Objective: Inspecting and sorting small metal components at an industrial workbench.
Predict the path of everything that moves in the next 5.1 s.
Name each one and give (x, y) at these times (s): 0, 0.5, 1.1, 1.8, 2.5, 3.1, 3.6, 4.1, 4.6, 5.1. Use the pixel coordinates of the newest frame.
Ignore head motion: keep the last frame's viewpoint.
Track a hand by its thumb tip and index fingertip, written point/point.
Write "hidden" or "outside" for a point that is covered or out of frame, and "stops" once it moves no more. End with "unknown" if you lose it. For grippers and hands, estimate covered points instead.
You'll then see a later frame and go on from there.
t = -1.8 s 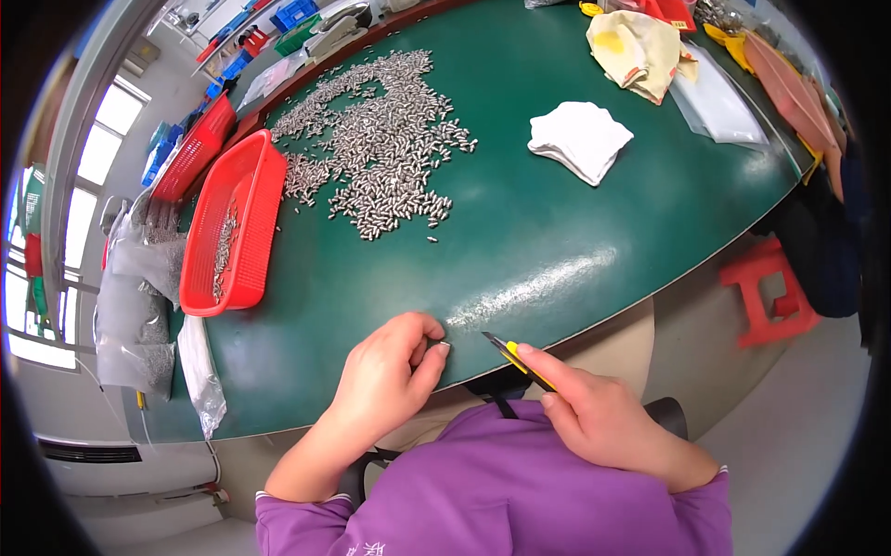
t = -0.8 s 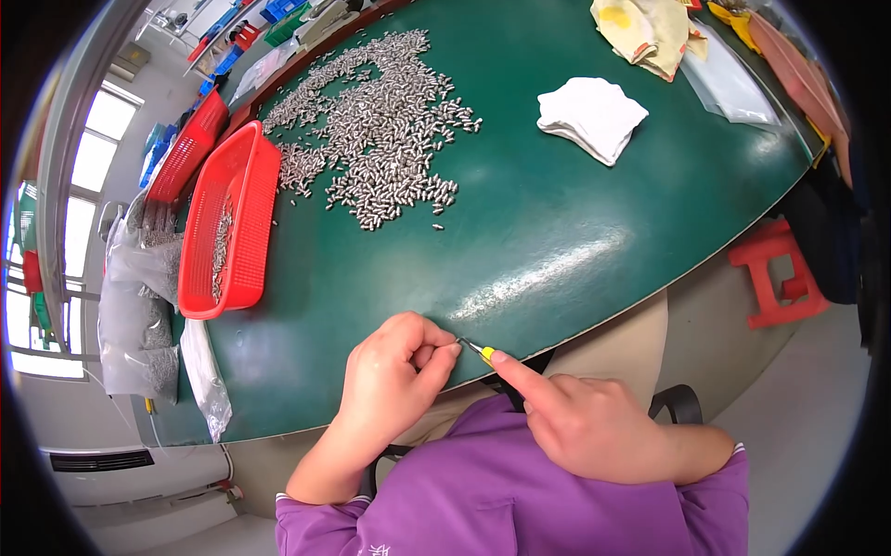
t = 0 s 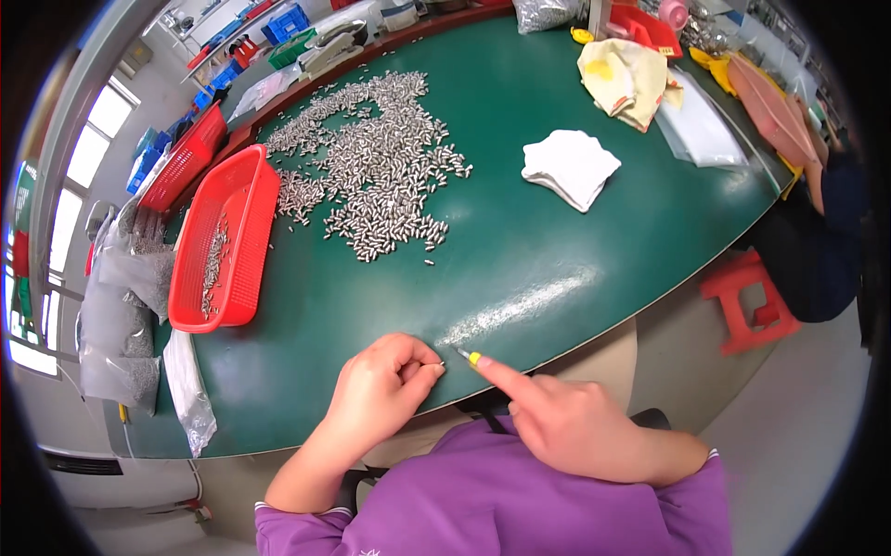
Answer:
yellow utility knife: (480, 361) (517, 189) (474, 207) stops
handful of small metal parts: (441, 364) (370, 278) (373, 276) (371, 277) (364, 277) (365, 281) (368, 283) (372, 286) stops
small metal pellet: (429, 261) (429, 261) (429, 261) (429, 261) (429, 261) (429, 261) (422, 271) (382, 294) hidden hidden
left hand: (432, 366)/(422, 366) (362, 275)/(365, 291) (351, 274)/(369, 280) (364, 278)/(377, 280) (354, 275)/(373, 282) (357, 279)/(370, 282) (359, 287)/(374, 275) (378, 295)/(391, 294) (367, 284)/(385, 293) (363, 287)/(384, 294)
right hand: (525, 409)/(487, 356) (533, 229)/(509, 188) (380, 282)/(374, 266) (386, 256)/(376, 248) (402, 254)/(362, 256) (441, 214)/(432, 203) (437, 268)/(426, 259) (394, 290)/(377, 281) (439, 195)/(428, 181) (450, 255)/(439, 245)

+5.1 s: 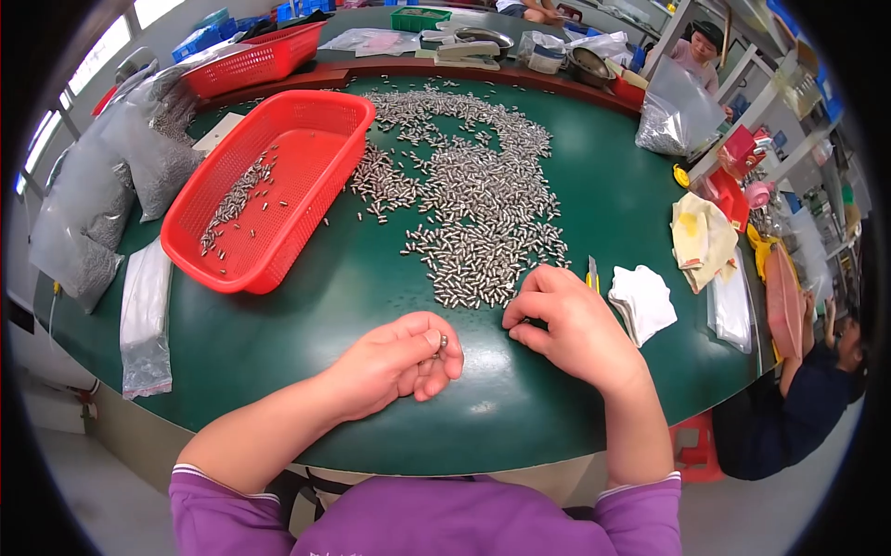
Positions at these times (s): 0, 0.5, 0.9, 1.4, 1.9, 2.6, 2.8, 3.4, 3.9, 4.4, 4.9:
small metal pellet: (507, 331) (505, 331) (491, 329) (461, 353) hidden hidden hidden hidden hidden hidden hidden
small metal pellet: hidden hidden hidden hidden hidden hidden (502, 308) (463, 332) hidden hidden hidden
left hand: (436, 333)/(454, 349) (440, 334)/(455, 347) (446, 344)/(455, 340) (453, 350)/(460, 351) (447, 342)/(464, 354) (426, 332)/(458, 323) (430, 340)/(457, 322) (445, 336)/(457, 339) (452, 344)/(456, 342) (436, 326)/(451, 339) (428, 325)/(444, 338)
right hand: (519, 333)/(517, 321) (518, 332)/(518, 320) (503, 332)/(504, 321) (466, 354)/(460, 342) (536, 288)/(540, 278) (524, 323)/(525, 313) (513, 314)/(514, 304) (470, 337)/(459, 316) (463, 350)/(449, 328) (531, 281)/(527, 260) (539, 322)/(540, 311)

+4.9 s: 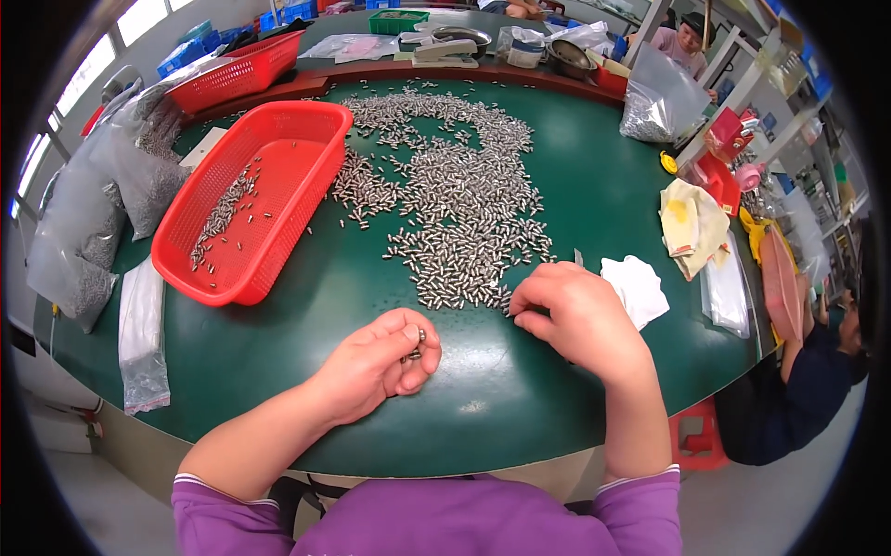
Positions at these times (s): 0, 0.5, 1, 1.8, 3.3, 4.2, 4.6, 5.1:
yellow utility knife: (579, 261) (579, 261) (579, 261) (616, 490) (528, 451) (613, 334) stops
handful of small metal parts: (416, 346) (422, 345) (400, 353) (472, 409) (475, 422) (438, 330) (431, 322) (437, 336)
left hand: (414, 328)/(431, 340) (419, 331)/(433, 338) (436, 361)/(435, 354) (462, 414)/(460, 403) (461, 425)/(456, 421) (436, 324)/(434, 336) (425, 315)/(441, 311) (432, 331)/(436, 330)
right hand: (528, 319)/(528, 308) (521, 318)/(522, 311) (600, 233)/(609, 228) (590, 495)/(589, 483) (516, 502)/(518, 448) (558, 347)/(564, 320) (438, 328)/(438, 311) (444, 341)/(448, 326)

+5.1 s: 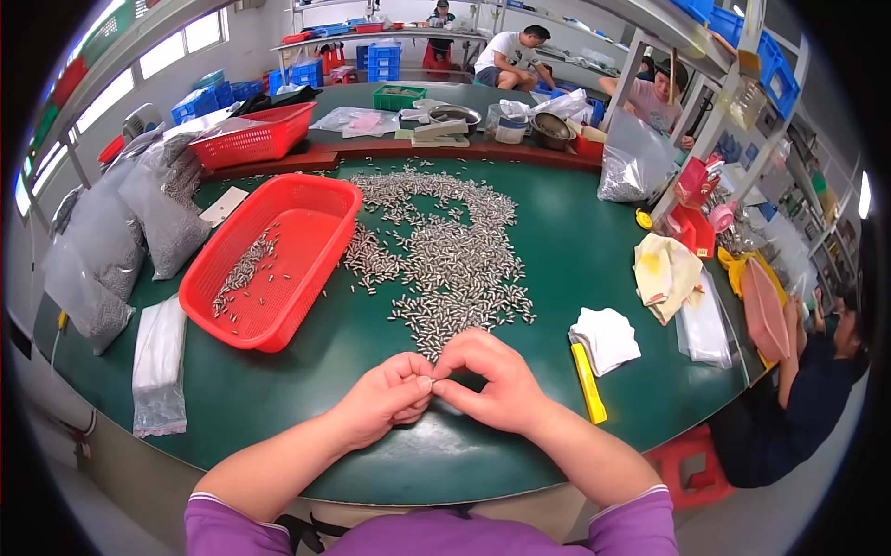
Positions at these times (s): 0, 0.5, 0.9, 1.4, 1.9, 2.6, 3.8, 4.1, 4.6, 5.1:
handful of small metal parts: (433, 382) (431, 376) (419, 391) (415, 391) (426, 388) (442, 384) (438, 382) (440, 384) (443, 388) (427, 395)
small metal pellet: hidden hidden hidden (503, 364) (472, 370) (445, 378) hidden hidden hidden hidden
left hand: (429, 378)/(432, 378) (425, 370)/(431, 381) (419, 365)/(428, 391) (410, 360)/(430, 378) (432, 382)/(445, 387) (437, 382)/(444, 386) (433, 383)/(439, 382) (436, 388)/(438, 381) (437, 388)/(438, 386) (429, 372)/(443, 384)
right hand: (438, 386)/(442, 373) (450, 369)/(446, 355) (535, 308)/(536, 295) (515, 364)/(517, 356) (477, 372)/(475, 361) (454, 377)/(444, 367) (465, 358)/(458, 347) (452, 381)/(444, 369) stops

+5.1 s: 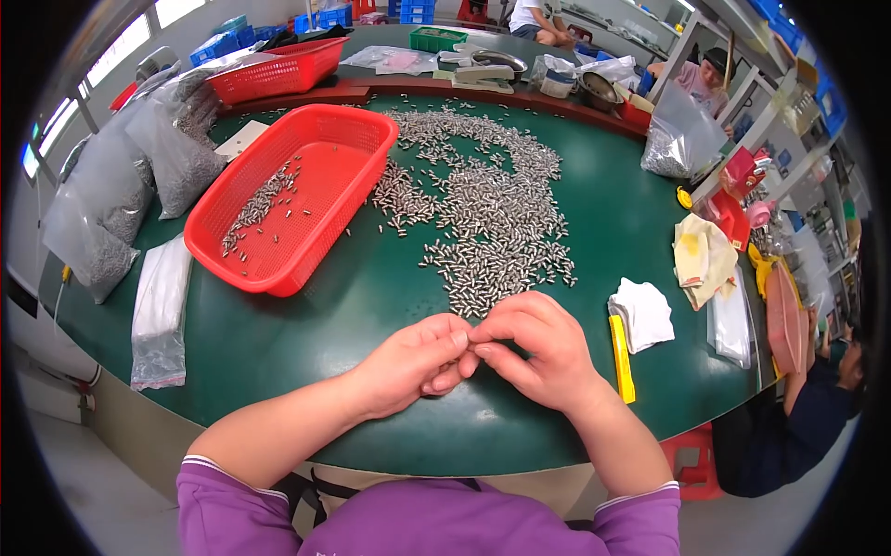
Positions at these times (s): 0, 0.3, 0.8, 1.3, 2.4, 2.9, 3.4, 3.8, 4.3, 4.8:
yellow utility knife: (621, 356) (621, 356) (621, 356) (607, 366) (503, 446) (508, 448) (521, 449) (580, 429) (624, 345) (624, 345)
handful of small metal parts: (456, 356) (445, 360) hidden hidden (469, 416) (471, 420) (471, 421) (466, 406) (452, 321) (441, 347)
left hand: (462, 330)/(474, 345) (455, 324)/(469, 342) (458, 329)/(463, 335) (469, 394)/(462, 382) (460, 420)/(454, 415) (463, 423)/(456, 421) (462, 425)/(455, 423) (459, 407)/(455, 400) (451, 308)/(452, 336) (453, 322)/(462, 328)
right hand: (481, 347)/(480, 332) (476, 347)/(474, 329) (594, 296)/(600, 283) (602, 393)/(618, 366) (508, 500)/(513, 454) (509, 503)/(511, 456) (511, 502)/(518, 453) (556, 472)/(567, 430) (573, 364)/(582, 348) (530, 332)/(543, 327)

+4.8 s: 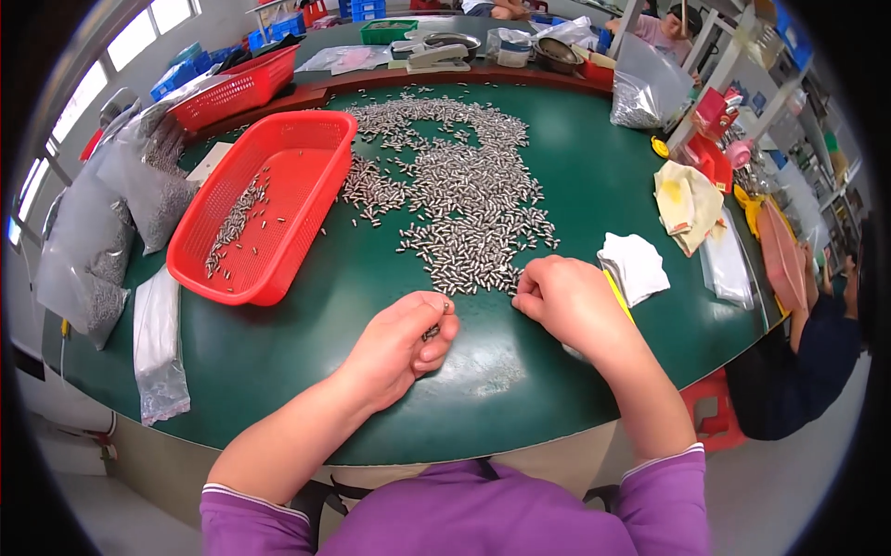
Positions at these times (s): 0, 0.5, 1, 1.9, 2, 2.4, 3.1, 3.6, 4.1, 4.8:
handful of small metal parts: (433, 329) (447, 312) (441, 338) (442, 327) (444, 328) (446, 330) (452, 332) (457, 333) (452, 340) (459, 344)
small metal pellet: (512, 293) (469, 298) (464, 311) hidden hidden hidden hidden hidden hidden hidden
small metal pellet: hidden hidden hidden (513, 293) (513, 293) (510, 297) (472, 328) hidden hidden hidden
small metal pellet: hidden hidden hidden hidden hidden hidden hidden hidden (516, 291) (476, 321)
left hand: (441, 302)/(450, 307) (440, 305)/(446, 301) (450, 306)/(460, 314) (441, 306)/(457, 318) (442, 307)/(459, 319) (444, 310)/(462, 319) (463, 323)/(468, 326) (456, 314)/(468, 325) (450, 314)/(468, 329) (459, 321)/(471, 326)
right hand: (522, 301)/(535, 294) (477, 308)/(472, 292) (476, 315)/(455, 288) (532, 275)/(534, 268) (527, 287)/(529, 282) (523, 299)/(527, 295) (480, 328)/(475, 315) (528, 260)/(528, 249) (527, 290)/(528, 285) (483, 322)/(477, 312)

